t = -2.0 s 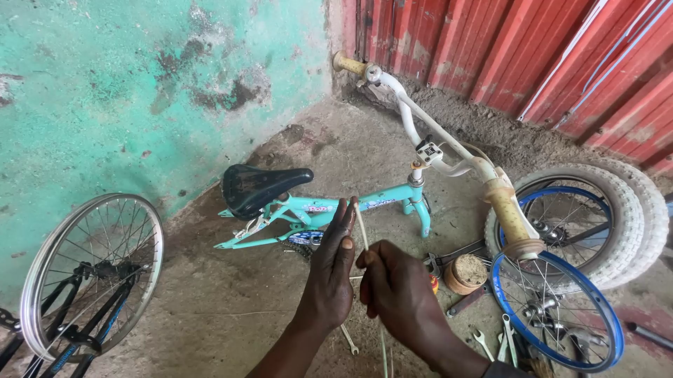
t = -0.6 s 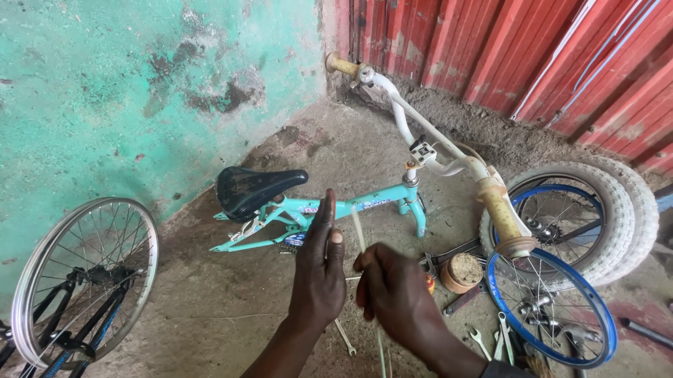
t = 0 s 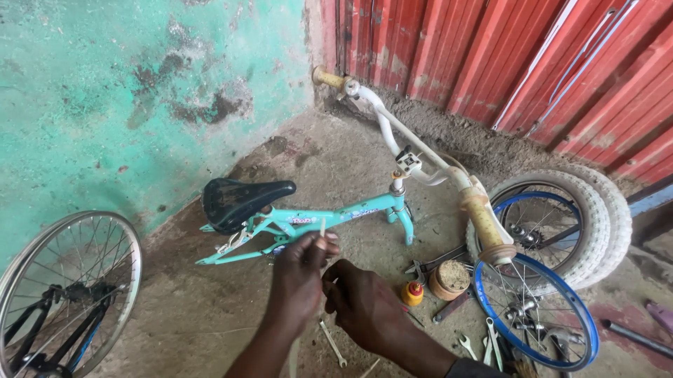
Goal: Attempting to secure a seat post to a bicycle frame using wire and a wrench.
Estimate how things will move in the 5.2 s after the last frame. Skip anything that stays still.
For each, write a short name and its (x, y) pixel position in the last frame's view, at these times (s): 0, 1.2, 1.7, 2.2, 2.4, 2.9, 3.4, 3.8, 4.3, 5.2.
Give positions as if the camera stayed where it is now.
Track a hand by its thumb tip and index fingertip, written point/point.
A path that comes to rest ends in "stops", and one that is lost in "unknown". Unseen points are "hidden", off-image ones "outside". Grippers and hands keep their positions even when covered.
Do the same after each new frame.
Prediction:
white cable housing: (319, 268) (268, 338) (222, 337) (221, 332) (228, 320) (284, 357) (291, 377) outside (236, 298) (312, 324)
thin metal brake wire: hidden hidden hidden hidden hidden (317, 259) (337, 254) (372, 229) (379, 211) (360, 233)
left hand: (322, 242)/(338, 244) (273, 223)/(284, 228) (316, 241)/(319, 251) (304, 237)/(314, 249) (297, 226)/(302, 241) (298, 226)/(298, 234) (315, 248)/(324, 259) (302, 236)/(313, 248) (316, 239)/(341, 218) (322, 238)/(342, 231)
right hand: (331, 288)/(332, 296) (401, 358)/(403, 351) unknown

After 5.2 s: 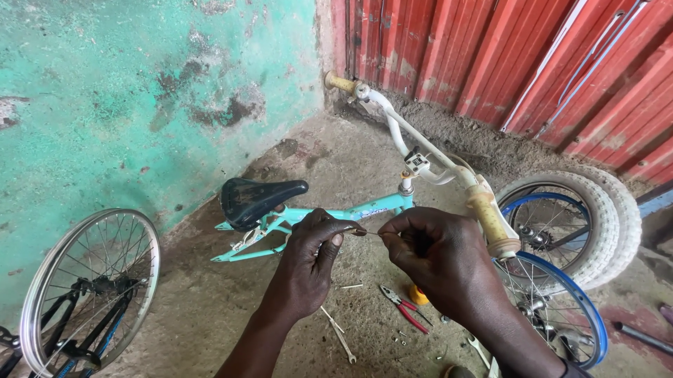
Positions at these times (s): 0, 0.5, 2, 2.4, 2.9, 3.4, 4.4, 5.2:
white cable housing: (328, 317) (328, 319) (258, 272) (234, 268) (213, 250) (233, 246) (233, 255) (213, 252)
thin metal brake wire: (373, 233) (373, 234) (380, 227) (376, 225) (364, 228) (368, 214) (367, 228) (358, 225)
left hand: (337, 237)/(356, 231) (338, 237)/(357, 233) (328, 245)/(344, 231) (321, 236)/(339, 230) (321, 236)/(342, 226) (315, 224)/(337, 215) (329, 236)/(346, 231) (304, 233)/(326, 228)
right hand: (392, 247)/(387, 248) (393, 247)/(388, 248) (412, 236)/(412, 241) (403, 233)/(397, 229) (375, 239)/(374, 225) (390, 227)/(389, 221) (374, 235)/(371, 229) (384, 239)/(373, 230)

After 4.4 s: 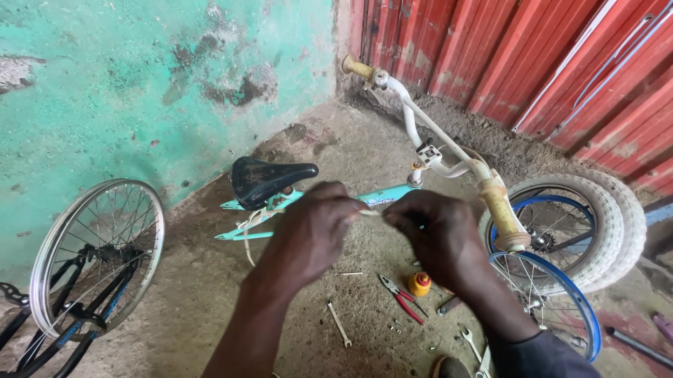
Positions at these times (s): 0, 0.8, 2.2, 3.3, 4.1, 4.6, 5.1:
white cable housing: (247, 231) (227, 226) (366, 212) (208, 228) (269, 288) (430, 242) (490, 318)
thin metal brake wire: (382, 213) (373, 210) (379, 204) (381, 203) (170, 286) (146, 308) hidden
left hand: (344, 219)/(360, 216) (318, 214)/(340, 211) (354, 215)/(373, 233) (354, 206)/(367, 191) (407, 176)/(419, 153) (385, 271)/(379, 261) (450, 314)/(419, 322)
right hand: (389, 221)/(386, 215) (398, 225)/(387, 216) (393, 202)/(387, 201) (391, 206)/(397, 208) (409, 193)/(358, 176) unknown

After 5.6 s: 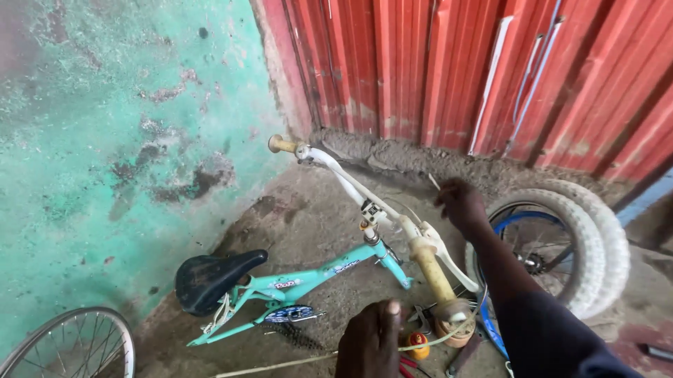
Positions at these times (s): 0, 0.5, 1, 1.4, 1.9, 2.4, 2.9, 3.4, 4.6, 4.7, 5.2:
white cable housing: (431, 342) (429, 323) (390, 271) (387, 267) (400, 290) (400, 294) (400, 294) (402, 295) (386, 307) (384, 311) (371, 327)
left hand: (391, 303)/(403, 320) (396, 322)/(397, 326) (304, 311)/(300, 314) (293, 315)/(284, 302) (289, 326)/(280, 310) (289, 327)/(282, 312) (289, 322)/(286, 311) (289, 319)/(285, 315) (311, 291)/(297, 308) (312, 293)/(298, 311) (317, 298)/(302, 316)
right hand: (447, 197)/(441, 190) (403, 187)/(394, 177) (436, 151)/(448, 134) (469, 155)/(481, 129) (420, 158)/(416, 143) (416, 155)/(420, 144) (412, 158)/(411, 151) (409, 157)/(407, 150) (406, 210)/(402, 202) (402, 215)/(398, 198) (402, 267)/(396, 257)

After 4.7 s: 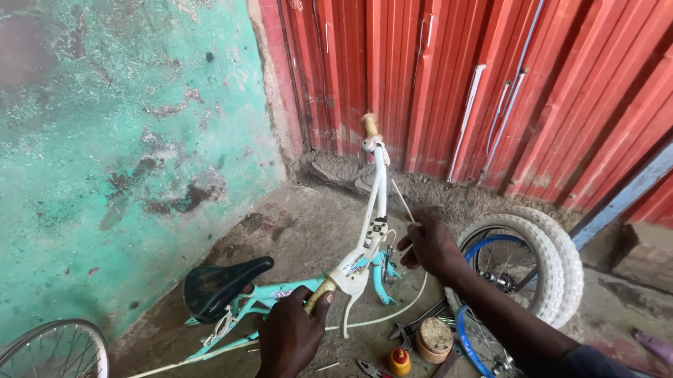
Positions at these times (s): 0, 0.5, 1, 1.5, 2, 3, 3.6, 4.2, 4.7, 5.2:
white cable housing: (391, 316) (381, 328) (402, 262) (401, 255) (288, 365) (279, 349) (338, 376) (395, 343) (431, 287) (404, 309)
teal bicycle frame with white handlebar: (319, 283) (317, 294) (319, 294) (325, 291) (312, 305) (314, 294) (320, 294) (329, 283) (330, 281) (337, 276)
left hand: (326, 296)/(312, 313) (331, 300)/(314, 319) (336, 310)/(316, 324) (344, 328)/(314, 320) (227, 373)/(231, 368) (98, 353)/(104, 367) (167, 336)/(170, 328) (341, 301)/(322, 283) (310, 320)/(295, 292) (298, 318)/(289, 292)
right hand: (410, 228)/(405, 213) (411, 273)/(405, 265) (337, 284)/(389, 270) (340, 287)/(380, 275) (346, 289)/(384, 277) (336, 285)/(374, 280) (335, 286)/(371, 279) (413, 238)/(419, 241) (546, 119)/(561, 100) (424, 193)/(422, 171)

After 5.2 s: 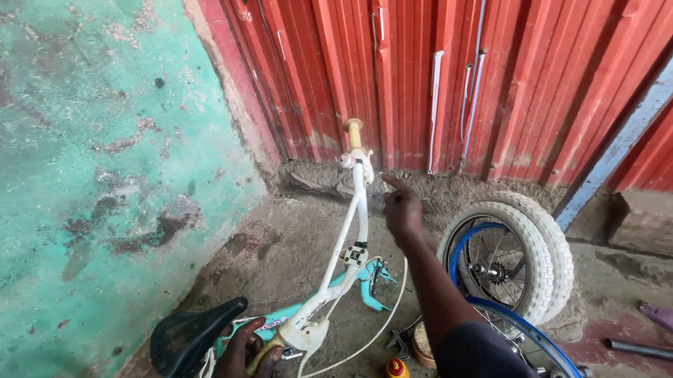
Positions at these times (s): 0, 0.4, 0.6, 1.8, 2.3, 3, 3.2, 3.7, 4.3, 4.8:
white cable housing: (385, 325) (390, 325) (389, 327) (398, 338) (379, 331) (379, 338) (372, 335) (379, 343) outside outside
teal bicycle frame with white handlebar: (313, 299) (316, 298) (314, 298) (310, 301) (309, 302) (308, 303) (308, 303) (308, 304) (301, 318) (303, 312)
left hand: (276, 352)/(264, 325) (276, 353)/(266, 327) (277, 354)/(266, 329) (282, 349)/(274, 328) (281, 349)/(273, 327) (284, 356)/(282, 338) (286, 353)/(283, 340) (274, 364)/(283, 369) (95, 372)/(143, 368) outside
right hand: (390, 198)/(385, 176) (381, 196)/(376, 177) (377, 197)/(376, 179) (373, 200)/(368, 192) (373, 202)/(368, 195) (371, 197)/(362, 198) (370, 192)/(361, 195) (371, 195)/(359, 196) (354, 207)/(371, 200) (361, 202)/(376, 201)

